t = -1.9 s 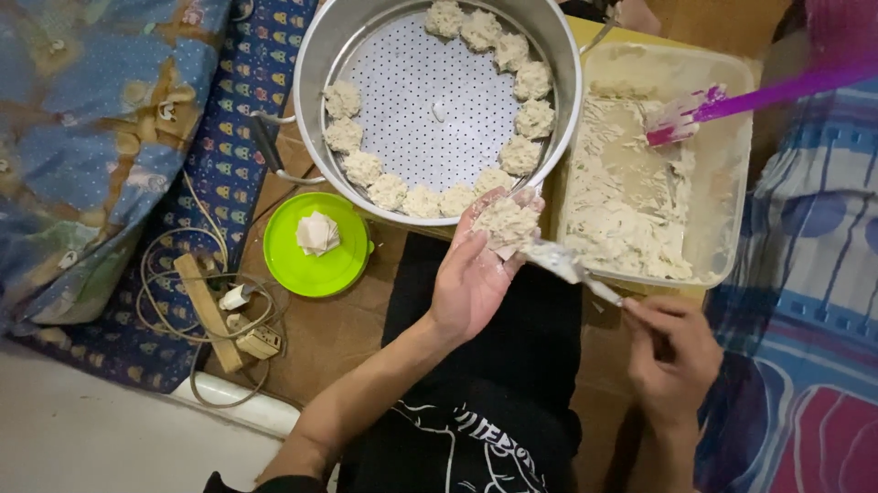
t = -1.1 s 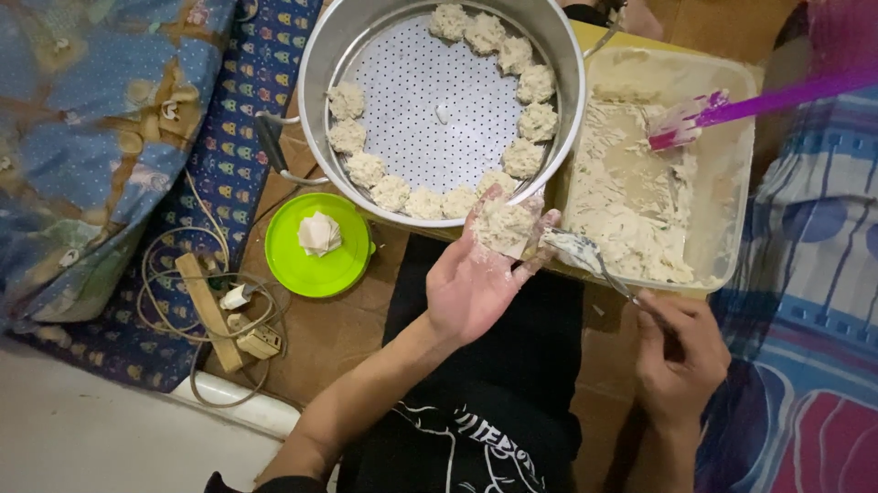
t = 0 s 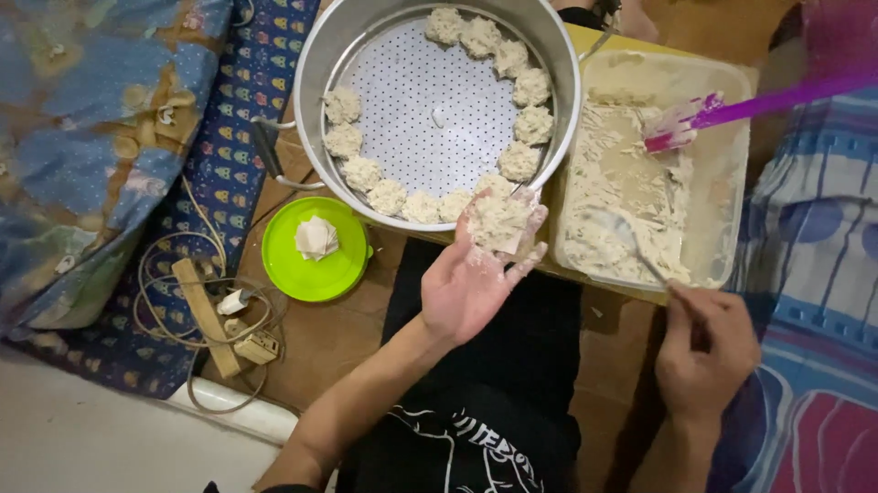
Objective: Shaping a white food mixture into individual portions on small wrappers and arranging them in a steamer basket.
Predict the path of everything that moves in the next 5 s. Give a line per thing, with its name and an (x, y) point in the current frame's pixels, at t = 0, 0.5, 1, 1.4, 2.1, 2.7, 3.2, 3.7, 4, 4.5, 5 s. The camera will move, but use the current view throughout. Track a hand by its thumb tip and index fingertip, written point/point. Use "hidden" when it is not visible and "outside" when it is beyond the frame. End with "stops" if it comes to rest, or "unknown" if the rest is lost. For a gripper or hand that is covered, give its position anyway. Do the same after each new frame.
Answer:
metal fork: (645, 260) (649, 214) (636, 237) (594, 272) (581, 282) (611, 292) (612, 289) (641, 279) (660, 264) (639, 259) (645, 271)
white dumpling on a wrapper: (498, 222) (503, 236) (517, 231) (520, 224) (511, 228) (503, 226) (507, 231) (508, 232) (501, 232) (512, 233) (516, 237)
left hand: (473, 242)/(491, 185) (476, 245)/(506, 202) (485, 237)/(517, 196) (484, 236)/(514, 188) (516, 268)/(514, 196) (510, 255)/(505, 198) (502, 251)/(509, 195) (482, 245)/(507, 199) (483, 243)/(500, 197) (487, 238)/(503, 185) (487, 230)/(529, 199)
right hand: (673, 296)/(677, 289) (678, 220)/(681, 224) (678, 246)/(678, 249) (630, 299)/(640, 294) (606, 305)/(612, 303) (635, 317)/(646, 319) (642, 317)/(651, 319) (663, 310)/(673, 310) (699, 293)/(700, 275) (679, 273)/(680, 274) (688, 286)/(695, 280)

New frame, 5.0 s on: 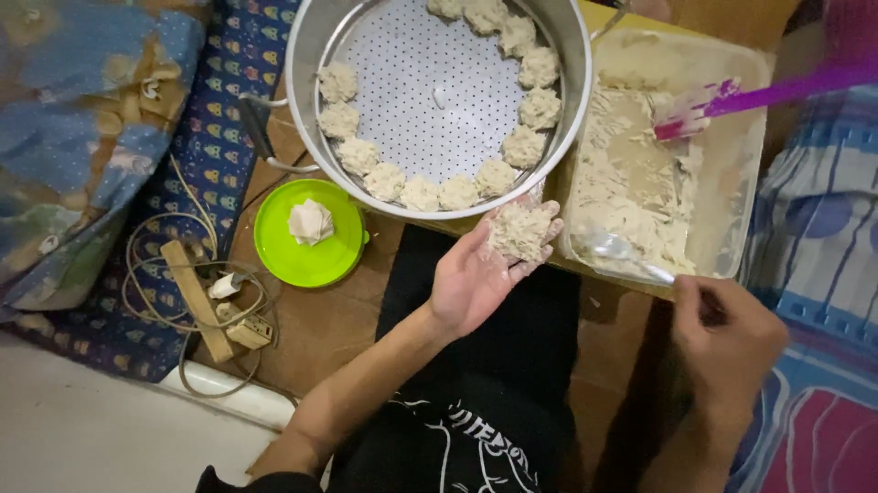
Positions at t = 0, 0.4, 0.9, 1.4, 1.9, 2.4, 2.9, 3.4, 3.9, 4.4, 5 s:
metal fork: (648, 268) (582, 257) (625, 273) (579, 272) (593, 262) (588, 279) (602, 262) (666, 228) (641, 212) (639, 233) (607, 262)
white dumpling on a wrapper: (519, 231) (526, 236) (500, 215) (494, 205) (506, 205) (504, 201) (519, 210) (503, 219) (509, 223) stops
left hand: (489, 224)/(532, 193) (493, 225)/(539, 199) (473, 205)/(512, 185) (448, 210)/(502, 176) (460, 220)/(489, 161) (463, 206)/(513, 165) (478, 210)/(502, 182) (476, 220)/(499, 174) (480, 223)/(505, 177) (485, 222)/(511, 178) (472, 212)/(511, 171)
right hand: (691, 284)/(699, 278) (632, 311)/(625, 278) (652, 298)/(650, 297) (614, 306)/(612, 291) (628, 302)/(627, 287) (621, 314)/(621, 299) (640, 299)/(641, 289) (699, 243)/(705, 240) (672, 221)/(678, 226) (675, 245)/(680, 246) (642, 298)/(641, 280)

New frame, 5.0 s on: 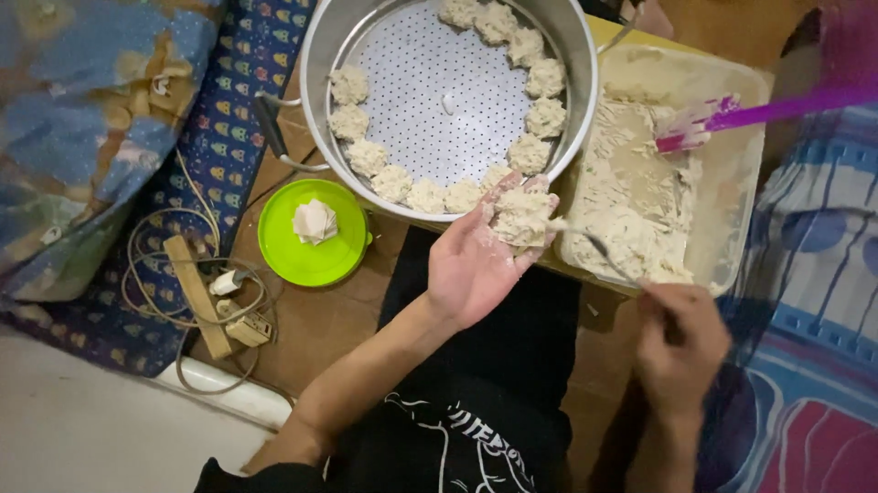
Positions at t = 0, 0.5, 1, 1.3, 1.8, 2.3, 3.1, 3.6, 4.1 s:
metal fork: (612, 264) (588, 281) (603, 280) (663, 289) (619, 295) (629, 292) (595, 289) (602, 280) (592, 279)
left hand: (482, 210)/(521, 171) (479, 216)/(523, 179) (499, 236)/(521, 181) (492, 226)/(514, 174) (500, 232)/(526, 179) (519, 244)/(535, 189) (496, 235)/(495, 163) (478, 231)/(512, 187) (474, 238)/(513, 182)
right hand: (645, 301)/(646, 283) (616, 312)/(621, 296) (630, 315)/(634, 299) (682, 317)/(683, 315) (657, 324)/(660, 315) (674, 329)/(674, 317) (639, 327)/(639, 306) (645, 321)/(645, 301) (636, 318)/(636, 300)

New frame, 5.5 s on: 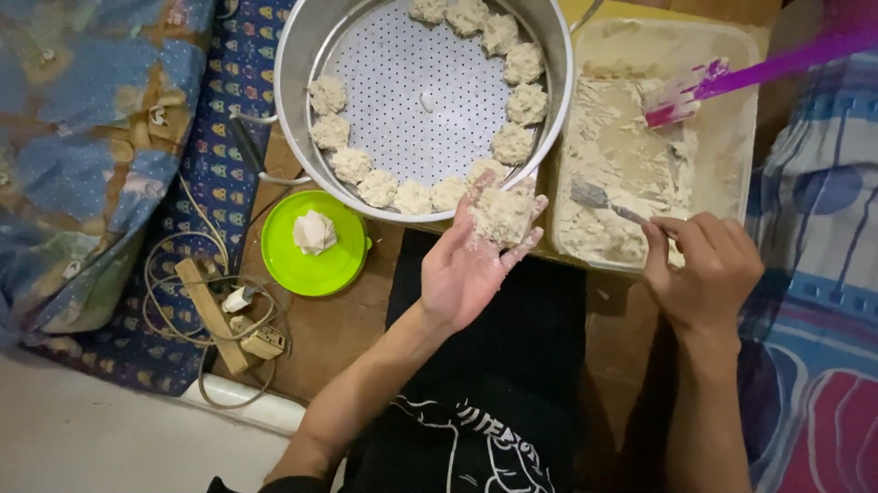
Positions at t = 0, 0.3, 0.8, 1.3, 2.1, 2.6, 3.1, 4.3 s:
metal fork: (623, 212) (624, 220) (670, 234) (598, 245) (604, 259) (634, 256) (621, 261) (611, 259)
white dumpling on a wrapper: (502, 215) (501, 215) (512, 217) (509, 234) (513, 235) (512, 231) (510, 226) (478, 191)
left hand: (474, 223)/(493, 168) (475, 219)/(498, 171) (477, 216)/(516, 176) (478, 223)/(520, 191) (489, 229)/(524, 197) (490, 226)/(515, 191) (489, 223)/(513, 186) (450, 201)/(475, 151)
right hand: (656, 222)/(659, 224) (656, 233)/(664, 231) (701, 257)/(711, 251) (641, 274)/(639, 260) (649, 283)/(651, 275) (675, 285)/(681, 278) (673, 304)/(670, 282) (641, 287)/(643, 292)

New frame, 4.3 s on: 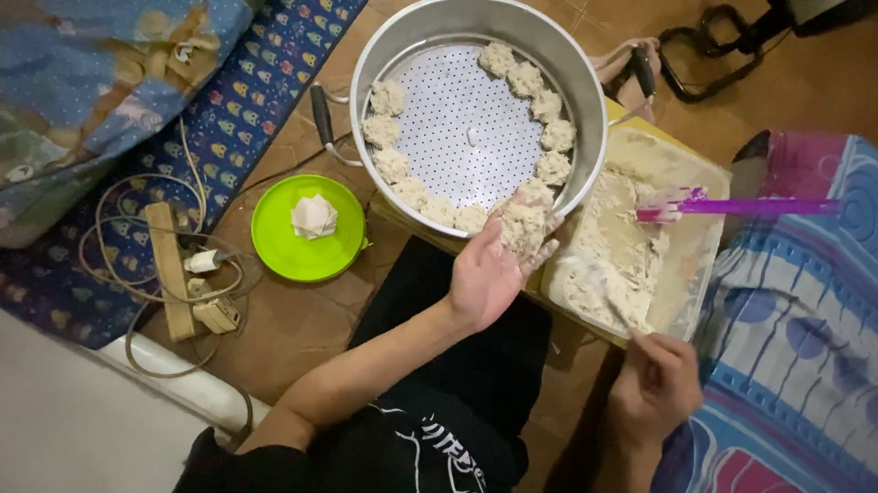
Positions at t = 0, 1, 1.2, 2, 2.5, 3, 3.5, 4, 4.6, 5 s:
metal fork: (615, 310) (563, 299) (583, 295) (590, 297) (649, 300) (634, 273) (626, 285) (634, 297) (584, 304) (582, 301)
white dumpling on a wrapper: (525, 225) (531, 230) (544, 224) (542, 230) (521, 236) (536, 253) (536, 258) (545, 261) (537, 262) (536, 254)
left hand: (501, 227)/(528, 190) (503, 247)/(517, 184) (500, 250)/(539, 194) (494, 250)/(524, 202) (491, 222)/(532, 202) (515, 239)/(549, 222) (518, 247)/(543, 225) (522, 247)/(558, 228) (526, 243)/(544, 226) (524, 244)/(546, 216)
right hand: (635, 337)/(638, 341) (589, 341)/(594, 329) (606, 339)/(614, 330) (611, 343)/(619, 332) (673, 340)/(679, 328) (656, 280)/(660, 288) (653, 294)/(661, 301) (656, 321)/(664, 315) (615, 326)/(612, 319) (610, 329)/(614, 324)

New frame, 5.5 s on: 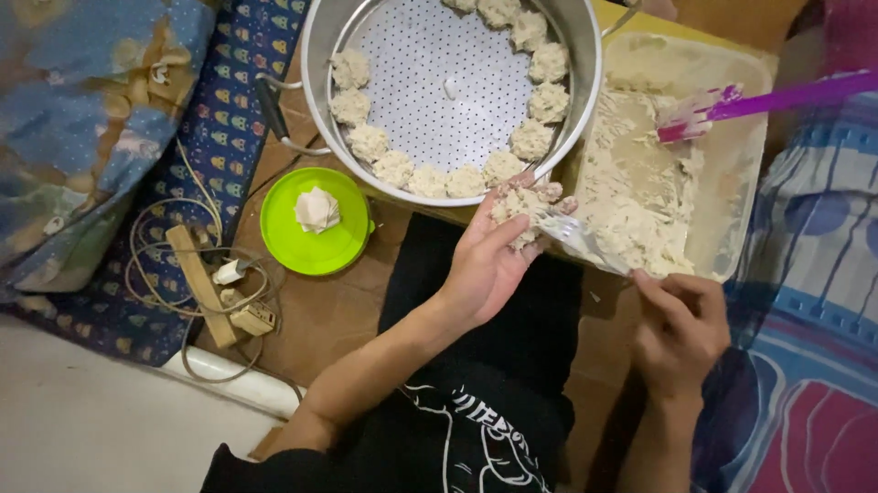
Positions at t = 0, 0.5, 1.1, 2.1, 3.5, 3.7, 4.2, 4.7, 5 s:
metal fork: (601, 256) (631, 247) (618, 263) (593, 268) (621, 263) (605, 278) (626, 265) (597, 254) (608, 243)
white dumpling on a wrapper: (521, 214) (524, 219) (550, 198) (515, 200) (541, 206) (528, 201) (523, 210) stops
left hand: (525, 225)/(533, 173) (503, 212)/(526, 181) (490, 218)/(543, 163) (485, 215)/(510, 153) (480, 218)/(514, 181) (479, 221)/(497, 172) (484, 228)/(518, 174) stops
right hand: (638, 284)/(645, 274) (667, 294)/(673, 282) (660, 310)/(662, 287) (640, 315)/(635, 292) (664, 313)/(667, 292) (655, 330)/(651, 303) (670, 307)/(669, 299) (646, 311)/(639, 294) (650, 297)/(641, 279)

